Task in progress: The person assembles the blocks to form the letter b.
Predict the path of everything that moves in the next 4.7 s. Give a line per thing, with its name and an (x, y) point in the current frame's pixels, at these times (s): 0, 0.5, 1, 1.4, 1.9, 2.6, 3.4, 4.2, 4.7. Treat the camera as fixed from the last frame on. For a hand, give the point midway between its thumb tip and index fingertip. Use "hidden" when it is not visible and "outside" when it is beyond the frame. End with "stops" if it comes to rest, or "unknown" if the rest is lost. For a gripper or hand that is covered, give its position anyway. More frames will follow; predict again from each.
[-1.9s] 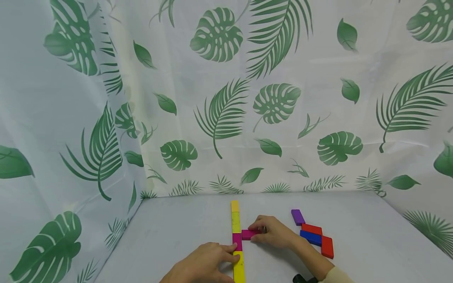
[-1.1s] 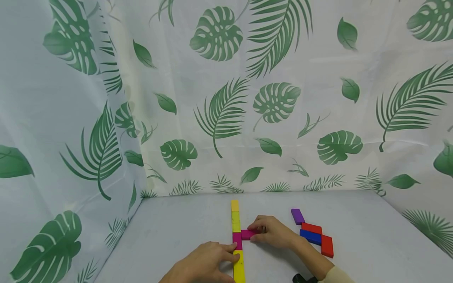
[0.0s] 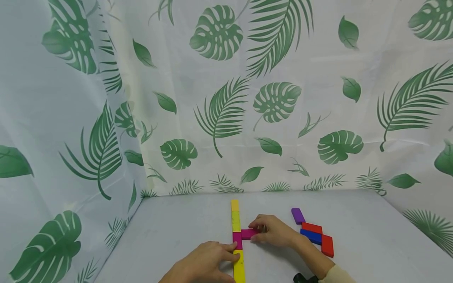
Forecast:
purple block: (298, 215) (298, 215) (298, 215) (298, 215) (298, 214) (296, 214) (287, 218) (281, 224) (277, 228)
right hand: (256, 232) (264, 222) (280, 213) (291, 210) (299, 212) (300, 216) (292, 220) (285, 224) (282, 228)

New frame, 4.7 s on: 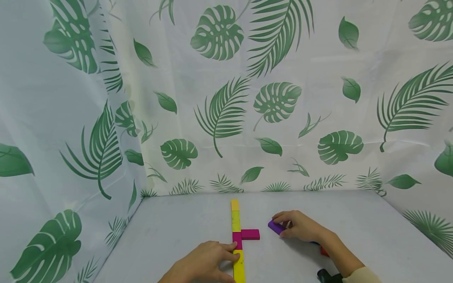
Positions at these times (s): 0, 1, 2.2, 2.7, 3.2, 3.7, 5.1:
purple block: (277, 228) (272, 233) (271, 237) stops
right hand: (282, 228) (276, 234) (275, 238) (275, 239) (275, 239) (274, 239) (275, 231)

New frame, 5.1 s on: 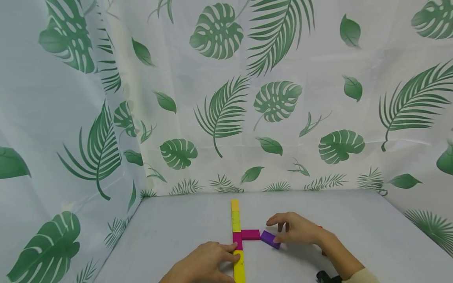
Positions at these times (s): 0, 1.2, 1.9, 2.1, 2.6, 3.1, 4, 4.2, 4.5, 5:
red block: hidden (328, 247) (328, 246) (328, 247) (328, 248) (328, 251) (322, 258) (316, 259) (308, 257) (297, 253)
right hand: (276, 232) (319, 226) (331, 240) (332, 242) (332, 243) (331, 245) (326, 254) (320, 257) (313, 255) (302, 253)

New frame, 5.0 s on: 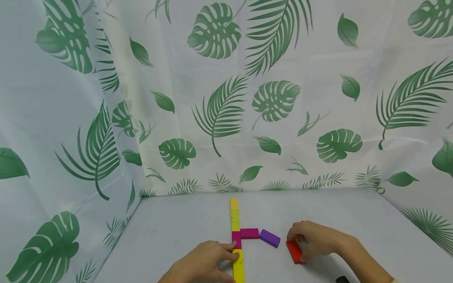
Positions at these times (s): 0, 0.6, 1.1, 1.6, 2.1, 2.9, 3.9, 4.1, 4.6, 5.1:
red block: (295, 252) (290, 253) (288, 255) stops
right hand: (301, 251) (297, 251) (295, 252) (294, 255) (293, 255) (292, 255) (292, 250) (290, 237) (296, 222) (301, 225)

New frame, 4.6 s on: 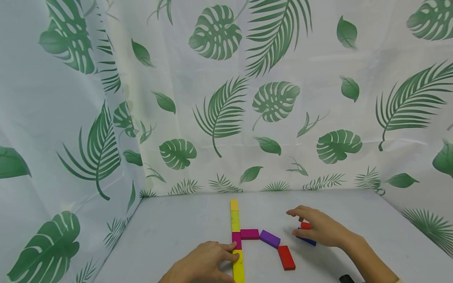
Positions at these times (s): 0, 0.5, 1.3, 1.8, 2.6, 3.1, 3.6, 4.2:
blue block: (308, 239) (308, 239) (304, 235) (303, 237) (302, 239) (294, 239) (277, 256) (271, 275)
right hand: (296, 223) (301, 226) (306, 234) (306, 238) (305, 241) (294, 240) (279, 259) (272, 278)

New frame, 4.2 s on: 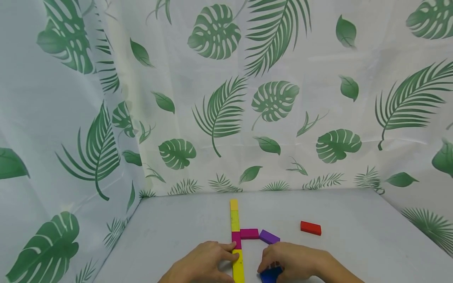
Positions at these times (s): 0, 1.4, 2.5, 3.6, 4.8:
blue block: (270, 274) (277, 276) (278, 276) stops
right hand: (272, 278) (278, 279) (279, 278) (289, 220) (308, 227)

